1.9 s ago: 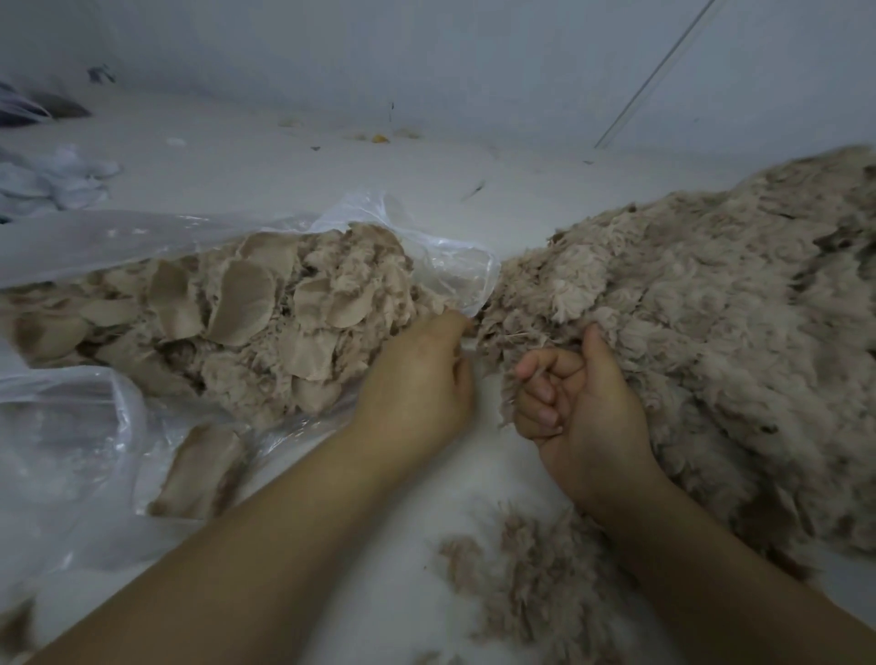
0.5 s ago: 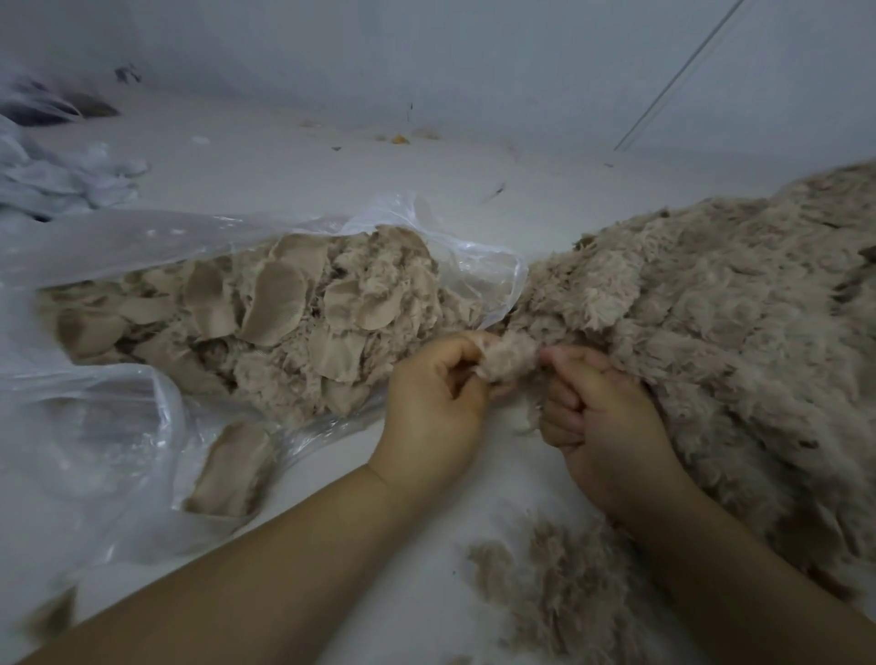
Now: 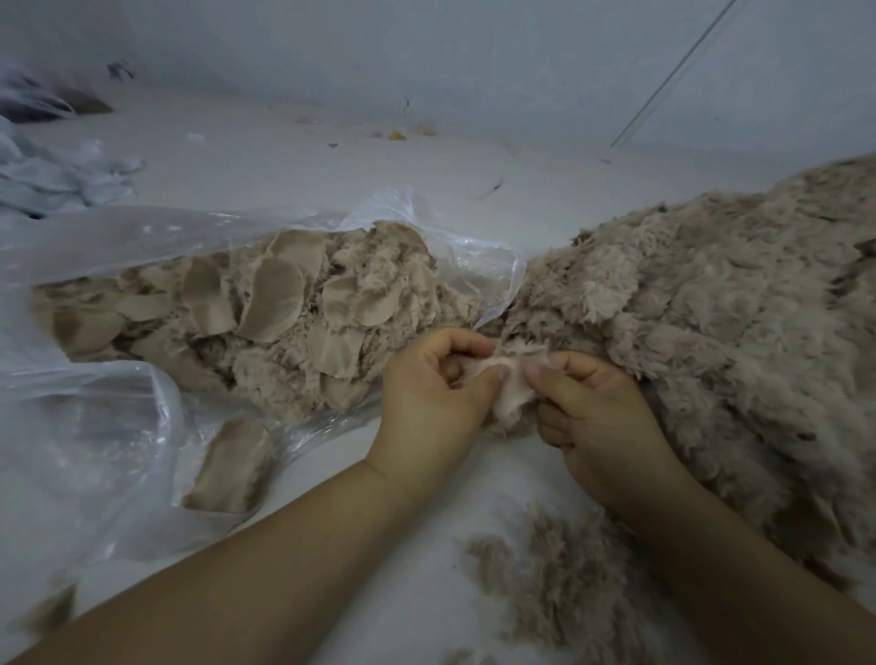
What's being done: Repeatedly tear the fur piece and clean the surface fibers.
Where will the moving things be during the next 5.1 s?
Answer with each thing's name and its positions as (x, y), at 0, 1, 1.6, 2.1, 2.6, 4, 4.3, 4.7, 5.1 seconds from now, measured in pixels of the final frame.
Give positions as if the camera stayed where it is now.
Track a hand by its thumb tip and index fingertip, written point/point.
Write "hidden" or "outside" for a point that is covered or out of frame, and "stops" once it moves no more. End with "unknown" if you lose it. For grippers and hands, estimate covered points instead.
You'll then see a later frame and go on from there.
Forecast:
beige fur piece: (508, 384) (515, 362) (549, 362) (532, 370) hidden (393, 291) stops
left hand: (496, 365)/(492, 350) (527, 384)/(515, 385) (521, 495)/(509, 490) (509, 386)/(507, 345) (388, 319)/(365, 313) (509, 413)/(540, 403) (498, 406)/(514, 411) (489, 354)/(487, 353) (488, 345)/(489, 361)
right hand: (524, 362)/(522, 375) (539, 347)/(554, 384) (537, 350)/(543, 380) (522, 367)/(511, 382) (543, 349)/(521, 379) (553, 346)/(546, 314) (554, 346)/(541, 318) (530, 350)/(517, 367) (527, 350)/(506, 367)

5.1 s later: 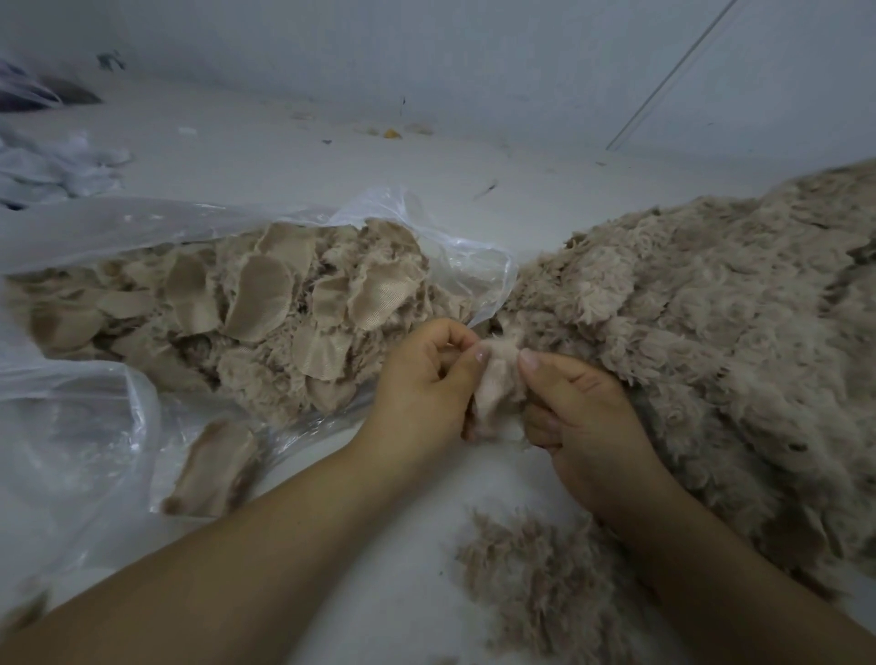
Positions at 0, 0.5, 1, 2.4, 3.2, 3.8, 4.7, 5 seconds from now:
beige fur piece: (497, 388) (487, 416) (508, 374) hidden (374, 291) stops
beige fur piece: hidden hidden hidden (499, 359) (505, 363) (510, 375) (515, 359) (512, 369)
left hand: (479, 347)/(480, 363) (508, 356)/(507, 385) (517, 508)/(474, 492) (404, 317)/(401, 324) (464, 358)/(485, 354) (483, 374)/(512, 362) (493, 385)/(513, 370) (490, 365)/(516, 349)
right hand: (518, 353)/(496, 370) (490, 390)/(486, 407) (535, 348)/(547, 388) (533, 346)/(536, 394) (530, 358)/(509, 348) (549, 348)/(514, 345) (547, 346)/(521, 327) (528, 346)/(523, 385)

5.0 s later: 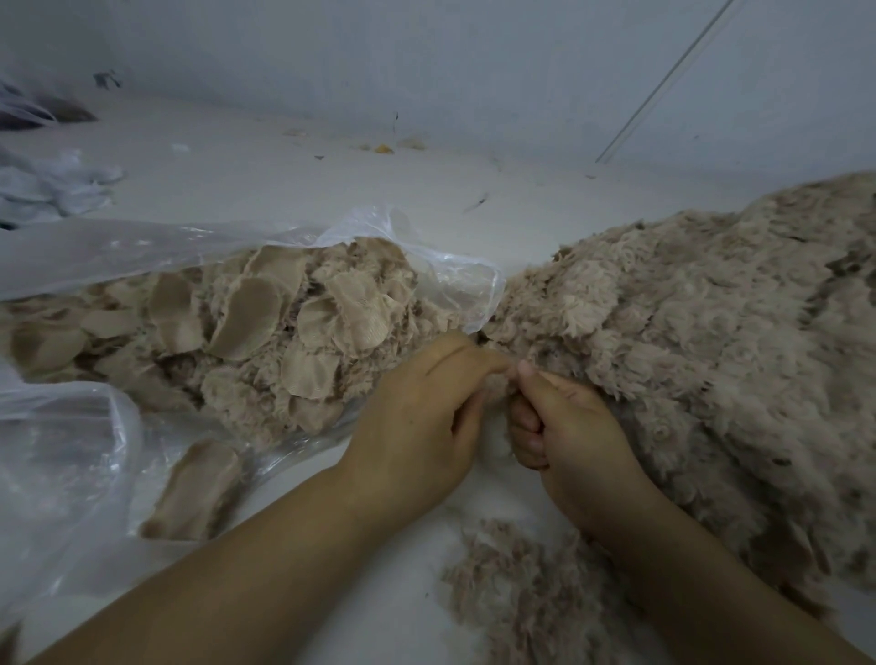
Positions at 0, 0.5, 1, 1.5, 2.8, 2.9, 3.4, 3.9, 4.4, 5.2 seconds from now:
beige fur piece: (498, 384) (489, 379) (496, 374) (507, 363) (500, 412) (508, 408) (498, 410) (475, 381) (497, 394) (478, 364)
left hand: (476, 380)/(501, 365) (472, 379)/(446, 403) (477, 382)/(486, 379) (455, 369)/(492, 339) (451, 352)/(458, 354) (457, 359)/(462, 365) (501, 394)/(472, 416) (459, 358)/(454, 388) (480, 498)/(482, 503) (456, 365)/(472, 364)
right hand: (514, 361)/(509, 400) (518, 365)/(521, 407) (509, 365)/(496, 402) (536, 350)/(476, 390) (512, 372)/(476, 396) (519, 365)/(489, 391) (509, 369)/(485, 407) (501, 403)/(504, 416) (502, 381)/(503, 411) (510, 370)/(495, 402)

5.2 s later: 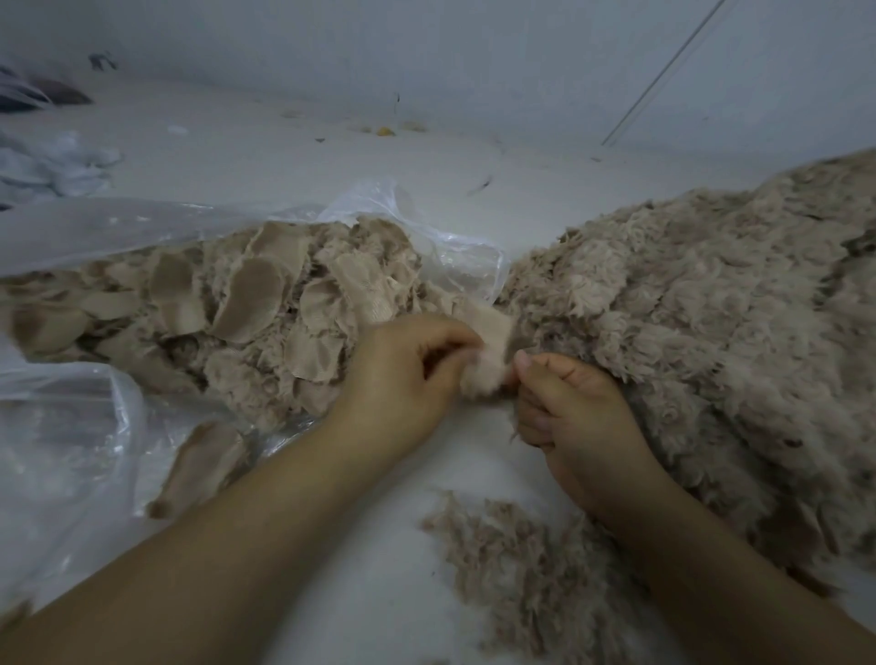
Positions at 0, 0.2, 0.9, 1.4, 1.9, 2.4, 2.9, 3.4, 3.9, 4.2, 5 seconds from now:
beige fur piece: (483, 346) (382, 278) (372, 273) (372, 273) (372, 273) (372, 273) (372, 273) (372, 273) (372, 273) hidden hidden
beige fur piece: hidden (485, 356) (494, 359) (500, 361) (507, 368) (506, 383) (495, 381) (494, 375) (487, 378) (395, 274) (359, 284)
left hand: (462, 347)/(478, 346) (363, 314)/(360, 309) (478, 389)/(503, 387) (502, 383)/(499, 378) (453, 370)/(472, 354) (480, 361)/(487, 382) (484, 347)/(483, 380) (478, 340)/(476, 374) (473, 346)/(468, 349) (372, 285)/(377, 282) (484, 389)/(489, 380)
right hand: (516, 352)/(501, 383) (531, 343)/(514, 378) (540, 342)/(514, 371) (520, 355)/(498, 362) (521, 364)/(531, 391) (510, 353)/(491, 385) (515, 348)/(497, 379) (499, 354)/(495, 385) (507, 364)/(494, 387) (507, 367)/(495, 386) (504, 365)/(492, 378)

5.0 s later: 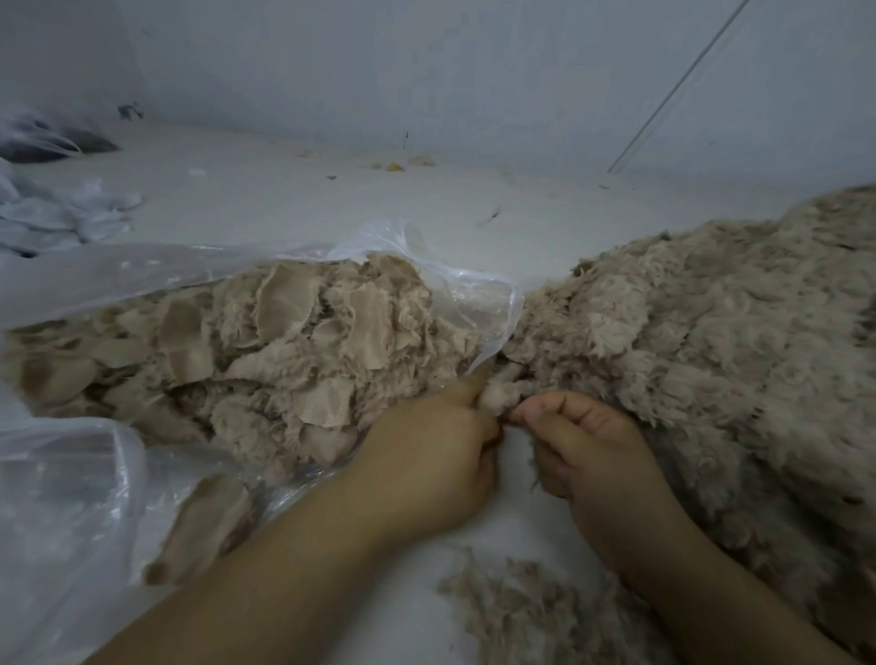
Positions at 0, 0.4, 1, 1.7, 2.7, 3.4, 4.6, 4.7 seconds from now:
beige fur piece: (501, 394) (512, 398) (498, 421) (489, 395) (511, 421) (516, 420) (511, 415) (506, 414)
left hand: (501, 433)/(506, 421) (522, 414)/(502, 436) (496, 391)/(485, 424) (461, 365)/(482, 390) (489, 370)/(512, 423) (524, 464)/(500, 465) (481, 389)/(493, 385) (463, 377)/(495, 379)
right hand: (522, 406)/(510, 421) (524, 401)/(511, 422) (517, 400)/(497, 429) (523, 397)/(518, 415) (519, 407)/(507, 430) (533, 393)/(525, 442) (528, 396)/(500, 423) (541, 381)/(527, 430)

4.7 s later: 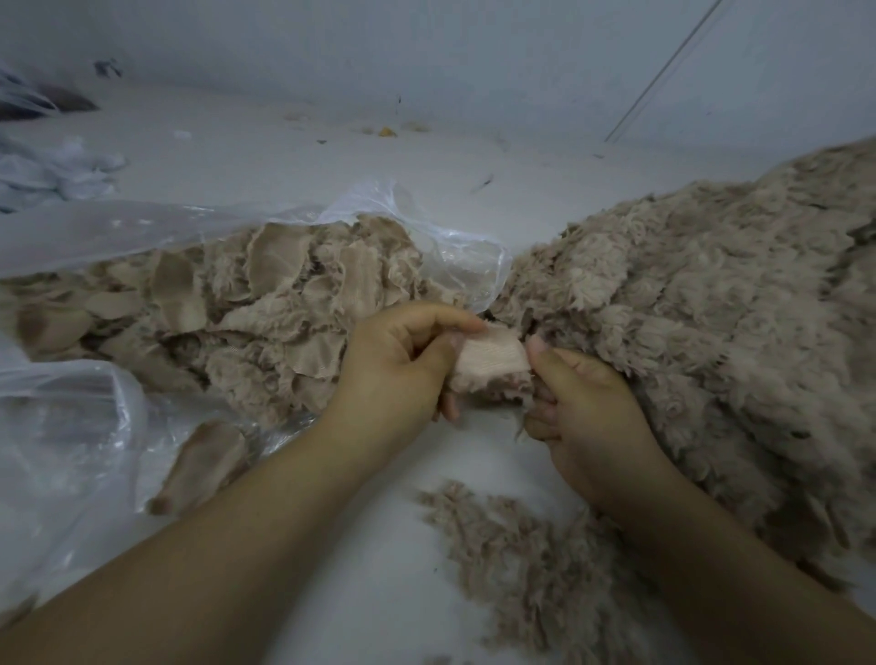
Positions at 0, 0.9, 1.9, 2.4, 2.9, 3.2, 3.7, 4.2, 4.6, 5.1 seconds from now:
beige fur piece: (490, 363) (374, 264) (381, 274) stops
beige fur piece: hidden (494, 374) (509, 385) (494, 366) (486, 352) (476, 340) (474, 334) (501, 381) (504, 384) (499, 378)
left hand: (450, 331)/(479, 331) (365, 323)/(373, 327) (495, 399)/(512, 389) (467, 329)/(498, 314) (472, 337)/(480, 324) (446, 326)/(452, 312) (436, 316)/(443, 305) (478, 349)/(497, 346) (474, 333)/(491, 346) (486, 324)/(458, 370)
right hand: (525, 336)/(509, 378) (522, 344)/(504, 382) (532, 349)/(514, 346) (523, 342)/(525, 378) (500, 356)/(490, 374) (514, 351)/(515, 378) (518, 346)/(521, 368) (520, 350)/(504, 349) (509, 355)/(492, 381) (515, 351)/(500, 373)

